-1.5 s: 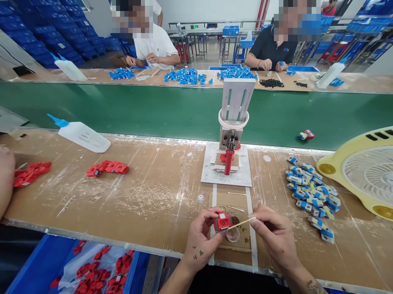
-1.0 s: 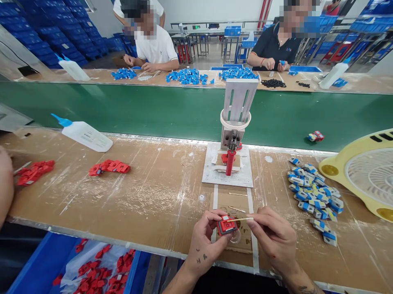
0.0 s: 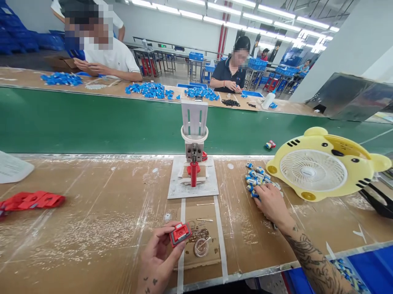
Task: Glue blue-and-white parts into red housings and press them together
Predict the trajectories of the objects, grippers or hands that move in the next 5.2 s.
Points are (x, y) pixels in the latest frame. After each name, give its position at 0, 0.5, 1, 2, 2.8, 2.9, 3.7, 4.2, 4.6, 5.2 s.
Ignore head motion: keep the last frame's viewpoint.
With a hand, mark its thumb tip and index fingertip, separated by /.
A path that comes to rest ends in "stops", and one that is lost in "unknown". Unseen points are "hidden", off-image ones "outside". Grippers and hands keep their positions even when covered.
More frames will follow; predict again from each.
red plastic housing: (180, 234) (197, 234) (202, 240) (204, 232) (175, 176) (179, 177) (193, 171) stops
blue-and-white part: hidden (239, 213) (224, 237) (208, 219) hidden hidden hidden hidden hidden hidden
red press lever: (193, 175) (193, 175) (193, 175) (193, 175) (190, 183) (200, 179) (197, 184) (195, 176) stops
left hand: (181, 242)/(174, 231) (195, 241)/(194, 224) (204, 250)/(201, 229) (206, 231)/(204, 223) (176, 183)/(177, 176) (178, 181)/(179, 174) (193, 176)/(197, 169) (189, 178)/(193, 170) (33, 200)/(33, 198) (138, 232)/(131, 220)
right hand: (257, 195)/(252, 193) (242, 219)/(231, 203) (226, 244)/(221, 233) (210, 229)/(205, 216) (184, 185)/(193, 187) (189, 167)/(200, 182) (192, 189)/(203, 192) (188, 185)/(199, 188) (219, 189)/(219, 181) (210, 238)/(209, 229)

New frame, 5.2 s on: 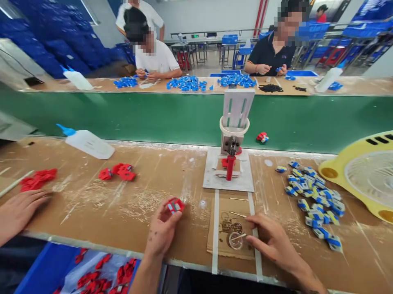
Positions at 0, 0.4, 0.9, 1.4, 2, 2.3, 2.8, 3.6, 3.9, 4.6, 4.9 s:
wooden glue stick: (239, 237) (241, 239) (248, 235) (243, 232) (243, 233) (245, 232) (243, 241) (238, 229) (243, 227) (241, 239) (241, 239)
red plastic housing: (174, 206) (217, 220) (219, 223) (231, 230) (231, 229) (229, 229) (218, 225) (229, 232) (227, 231) (209, 220) (217, 223)
left hand: (180, 210)/(175, 198) (220, 228)/(218, 209) (222, 231)/(216, 218) (236, 241)/(232, 222) (237, 238)/(232, 221) (233, 236)/(231, 221) (219, 231)/(219, 216) (233, 240)/(230, 222) (232, 238)/(229, 222) (209, 223)/(206, 211) (218, 228)/(215, 214)
right hand: (245, 233)/(243, 223) (245, 236)/(244, 242) (254, 228)/(254, 239) (253, 225)/(253, 235) (252, 228)/(252, 239) (253, 222)/(259, 238) (246, 235)/(251, 249) (248, 223)/(250, 236) (253, 226)/(252, 236) (287, 213)/(287, 216) (315, 212)/(304, 205)

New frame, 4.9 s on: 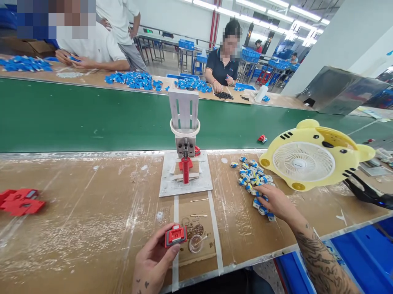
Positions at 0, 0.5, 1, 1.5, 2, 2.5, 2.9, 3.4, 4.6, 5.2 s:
red plastic housing: (183, 165) (183, 165) (183, 165) (183, 165) (183, 165) (183, 165) (191, 167) hidden (235, 147) (235, 147)
red plastic housing: (176, 236) (192, 235) (192, 237) (195, 234) (187, 227) (160, 178) (178, 170) (184, 168) stops
blue-and-white part: hidden (233, 206) (208, 235) (206, 223) hidden hidden hidden hidden hidden hidden
red plastic housing: hidden hidden hidden hidden hidden hidden hidden hidden (18, 207) (103, 239)
red press lever: (186, 171) (186, 171) (186, 171) (186, 171) (186, 171) (185, 184) (189, 150) (191, 176) (186, 172) (186, 172)
left hand: (176, 241)/(173, 226) (193, 241)/(193, 219) (199, 245)/(196, 223) (206, 241)/(205, 224) (190, 240)/(192, 214) (164, 183)/(164, 174) (181, 176)/(183, 169) (187, 174)/(189, 166) (42, 215)/(54, 210) (102, 238)/(98, 232)
right hand: (259, 197)/(252, 193) (235, 209)/(226, 199) (209, 240)/(203, 229) (204, 232)/(200, 223) (191, 207)/(190, 216) (171, 179)/(183, 187) (170, 133)/(187, 162) (173, 175)/(196, 185) (218, 176)/(214, 177) (210, 193)/(206, 195)

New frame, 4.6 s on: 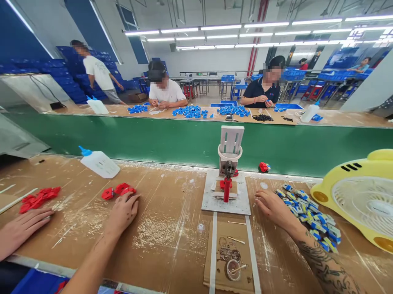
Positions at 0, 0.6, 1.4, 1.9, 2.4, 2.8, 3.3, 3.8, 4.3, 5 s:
wooden glue stick: (239, 269) (239, 269) (246, 265) (249, 262) (239, 262) (244, 261) (243, 267) (231, 257) (241, 257) (238, 266)
red plastic housing: (129, 192) (165, 230) (216, 252) (222, 257) (229, 262) (224, 260) (215, 257) (225, 265) (222, 260) (217, 254)
left hand: (137, 200)/(141, 199) (166, 228)/(162, 223) (218, 258)/(221, 239) (223, 264)/(225, 244) (232, 267)/(232, 249) (224, 263)/(227, 246) (214, 261)/(217, 245) (229, 271)/(228, 252) (224, 264)/(224, 247) (218, 258)/(216, 242)
right hand: (258, 200)/(252, 199) (250, 216)/(245, 217) (250, 258)/(250, 271) (256, 251)/(257, 265) (246, 251)/(251, 270) (253, 251)/(259, 271) (247, 257)/(251, 276) (240, 246)/(243, 263) (252, 252)/(253, 267) (287, 217)/(282, 215)

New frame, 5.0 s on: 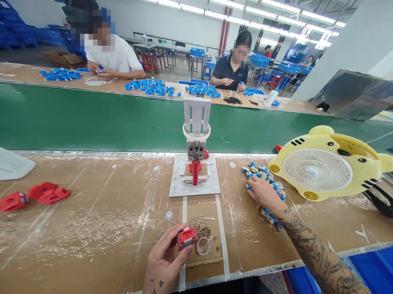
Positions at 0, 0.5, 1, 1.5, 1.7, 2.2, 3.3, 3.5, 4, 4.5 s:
red plastic housing: (192, 167) (192, 167) (192, 167) (192, 167) (192, 167) (192, 167) (192, 167) (192, 167) (221, 167) (241, 143)
red plastic housing: (187, 238) (206, 232) (204, 232) (205, 226) (196, 215) (168, 181) (194, 170) stops
blue-and-white part: hidden (233, 214) (216, 229) (212, 214) hidden hidden hidden hidden hidden hidden
red press lever: (195, 173) (195, 173) (195, 173) (195, 173) (195, 173) (193, 180) (194, 183) (195, 174) stops
left hand: (187, 242)/(185, 227) (209, 239)/(204, 211) (212, 240)/(211, 221) (205, 237)/(211, 213) (194, 232)/(200, 205) (167, 186)/(170, 175) (192, 175)/(196, 168) (191, 175)/(196, 167) (85, 170)/(86, 178) (71, 190)/(70, 196)
right hand: (250, 189)/(246, 188) (235, 224)/(228, 207) (216, 234)/(204, 227) (212, 211)/(205, 207) (197, 207)/(194, 208) (183, 184)/(196, 186) (182, 186)/(192, 189) (186, 181)/(189, 181) (222, 177)/(221, 178) (227, 197)/(222, 201)

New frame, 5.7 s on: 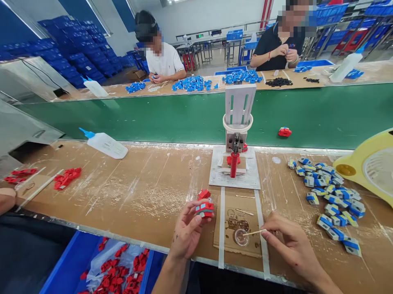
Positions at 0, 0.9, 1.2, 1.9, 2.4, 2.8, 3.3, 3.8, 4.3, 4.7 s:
wooden glue stick: (254, 233) (246, 228) (244, 229) (250, 236) (252, 235) (242, 228) (248, 226) (246, 232) (246, 232) hidden
red plastic housing: (205, 210) (234, 228) (233, 227) (223, 223) (226, 224) (235, 231) (231, 226) (220, 219) (229, 220) (246, 220)
left hand: (201, 214)/(200, 207) (237, 239)/(230, 223) (237, 239)/(228, 223) (224, 230)/(220, 219) (228, 232)/(225, 218) (239, 239)/(236, 223) (233, 232)/(231, 219) (222, 222)/(217, 210) (230, 225)/(227, 211) (246, 228)/(243, 207)
right hand: (260, 228)/(261, 238) (257, 222)/(254, 232) (253, 223)/(256, 236) (258, 231)/(263, 245) (260, 230)/(264, 244) (253, 224)/(256, 238) (260, 229)/(258, 240) (257, 223)/(266, 230) (301, 197)/(302, 196) (288, 228)/(277, 207)

